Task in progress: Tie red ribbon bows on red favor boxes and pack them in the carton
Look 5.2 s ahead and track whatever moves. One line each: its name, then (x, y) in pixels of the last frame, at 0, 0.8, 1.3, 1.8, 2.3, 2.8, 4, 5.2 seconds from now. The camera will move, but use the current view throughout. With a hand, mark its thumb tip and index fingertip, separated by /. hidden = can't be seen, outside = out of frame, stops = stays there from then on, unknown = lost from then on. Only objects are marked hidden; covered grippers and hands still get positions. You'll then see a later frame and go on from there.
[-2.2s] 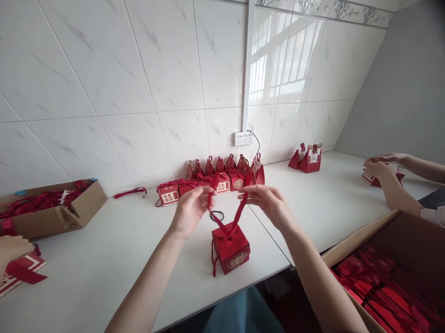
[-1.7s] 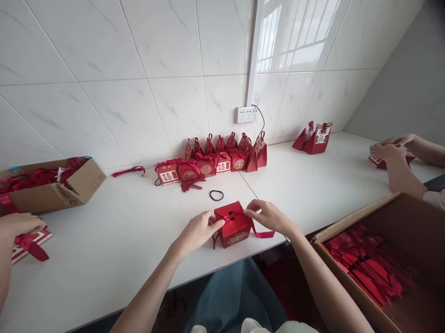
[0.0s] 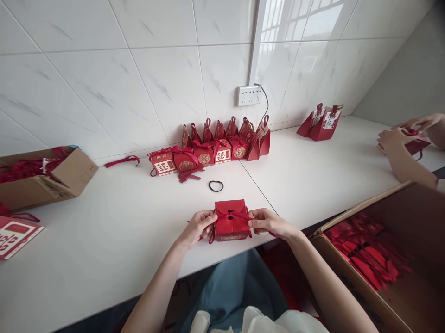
left hand: (219, 215)/(209, 225) (220, 216)/(211, 226) (218, 218)/(210, 231) (218, 218)/(212, 231) (221, 218)/(215, 228) (218, 221)/(220, 217) (230, 199)/(232, 203) (232, 215)/(236, 215)
right hand: (247, 223)/(253, 227) (249, 216)/(257, 220) (250, 211)/(257, 220) (248, 213)/(254, 220) (230, 210)/(229, 215) (234, 206)/(228, 209) (232, 210)/(226, 204) (240, 211)/(237, 209)

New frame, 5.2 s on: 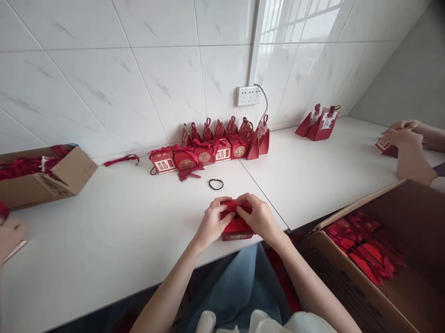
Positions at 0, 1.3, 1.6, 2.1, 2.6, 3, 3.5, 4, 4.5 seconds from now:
red favor box with ribbon: (236, 222) (244, 223) (245, 222) (244, 224) (244, 229) (245, 225) stops
left hand: (232, 212)/(237, 212) (239, 207)/(238, 224) (235, 211)/(236, 216) (231, 219)/(232, 223) (232, 224)/(232, 229) (231, 219)/(231, 229) (230, 215)/(229, 225) (230, 215)/(230, 224) (234, 216)/(233, 226)
right hand: (240, 208)/(238, 206) (250, 216)/(248, 221) (253, 217)/(253, 223) (258, 214)/(259, 222) (237, 208)/(234, 214) (252, 211)/(261, 223) (253, 224)/(259, 230) (253, 213)/(262, 226) (253, 222)/(265, 232)

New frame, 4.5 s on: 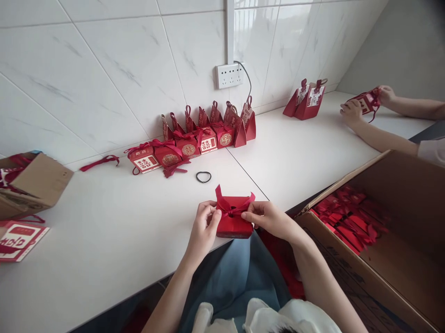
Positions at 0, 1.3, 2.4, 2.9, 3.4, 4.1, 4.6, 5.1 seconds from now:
red favor box with ribbon: (234, 216) (237, 219) (235, 219) (234, 219) (243, 214) (243, 216) stops
left hand: (219, 209)/(219, 219) (220, 218)/(233, 210) (221, 218)/(212, 227) (208, 213)/(210, 208) (203, 207)/(205, 207) (236, 206)/(242, 204) (240, 208)/(239, 208) (239, 207)/(240, 207)
right hand: (239, 214)/(252, 222) (239, 207)/(251, 215) (248, 206)/(256, 216) (248, 236)/(258, 222) (272, 200)/(269, 199) (237, 246)/(247, 253) (267, 239)/(266, 255) (270, 206)/(263, 227)

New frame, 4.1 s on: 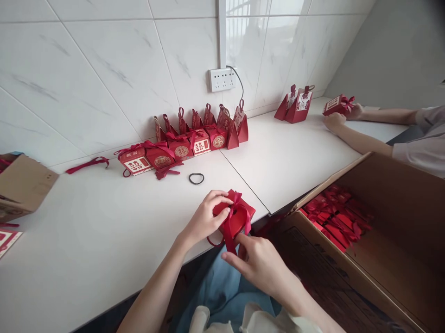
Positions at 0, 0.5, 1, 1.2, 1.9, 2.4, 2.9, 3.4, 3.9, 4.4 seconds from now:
left hand: (227, 207)/(233, 205) (231, 209)/(231, 209) (230, 208)/(232, 208) (232, 209)/(234, 207) (232, 206)/(234, 208) (233, 205)/(234, 207) (221, 205)/(218, 212) (217, 207)/(218, 214) (221, 203)/(223, 202) (222, 201)/(219, 213)
right hand: (229, 247)/(238, 254) (257, 239)/(257, 255) (260, 206)/(254, 227) (265, 199)/(259, 223) (269, 221)/(253, 212) (277, 217)/(261, 210) (244, 187)/(251, 202) (244, 190)/(248, 203) (226, 234)/(212, 232) (254, 235)/(246, 239)

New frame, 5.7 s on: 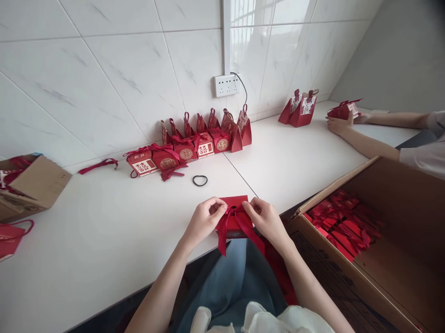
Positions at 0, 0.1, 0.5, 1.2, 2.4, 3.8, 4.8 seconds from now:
red favor box with ribbon: (234, 216) (235, 217) (232, 218) (232, 221) (225, 229) (224, 232) (238, 241)
left hand: (226, 205)/(227, 211) (225, 205)/(227, 210) (227, 213)/(223, 211) (221, 237)/(222, 236) (208, 235)/(203, 249) (204, 224)/(199, 240) (223, 243)/(223, 245)
right hand: (243, 201)/(255, 215) (244, 201)/(253, 216) (245, 203)/(252, 217) (242, 205)/(251, 219) (229, 247)/(235, 205) (240, 215)/(247, 230) (244, 258)/(259, 215)

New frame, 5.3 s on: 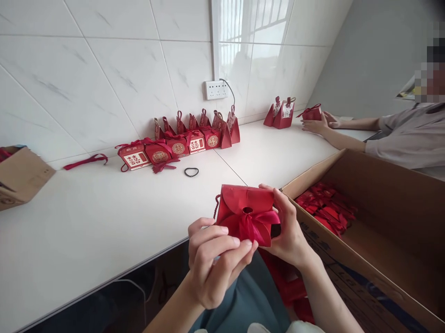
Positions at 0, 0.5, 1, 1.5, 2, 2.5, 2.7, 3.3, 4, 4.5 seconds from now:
red favor box with ribbon: (245, 216) (318, 209) (436, 212) (430, 202) (394, 208) (383, 234) (375, 246) (367, 251) (339, 183) (346, 185)
left hand: (245, 235)/(246, 241) (254, 190)/(252, 192) (308, 219)/(314, 210) (317, 219)/(317, 210) (316, 222)/(316, 210) (317, 226)/(317, 214) (319, 227)/(315, 215) (321, 228)/(314, 215) (324, 228)/(313, 214) (324, 227)/(314, 213)
right hand: (249, 234)/(275, 190) (315, 230)/(361, 190) outside outside (391, 214)/(423, 200) (380, 240)/(407, 226) (374, 255)/(392, 239) (370, 258)/(386, 246) (357, 188)/(336, 190) (366, 190)/(344, 193)

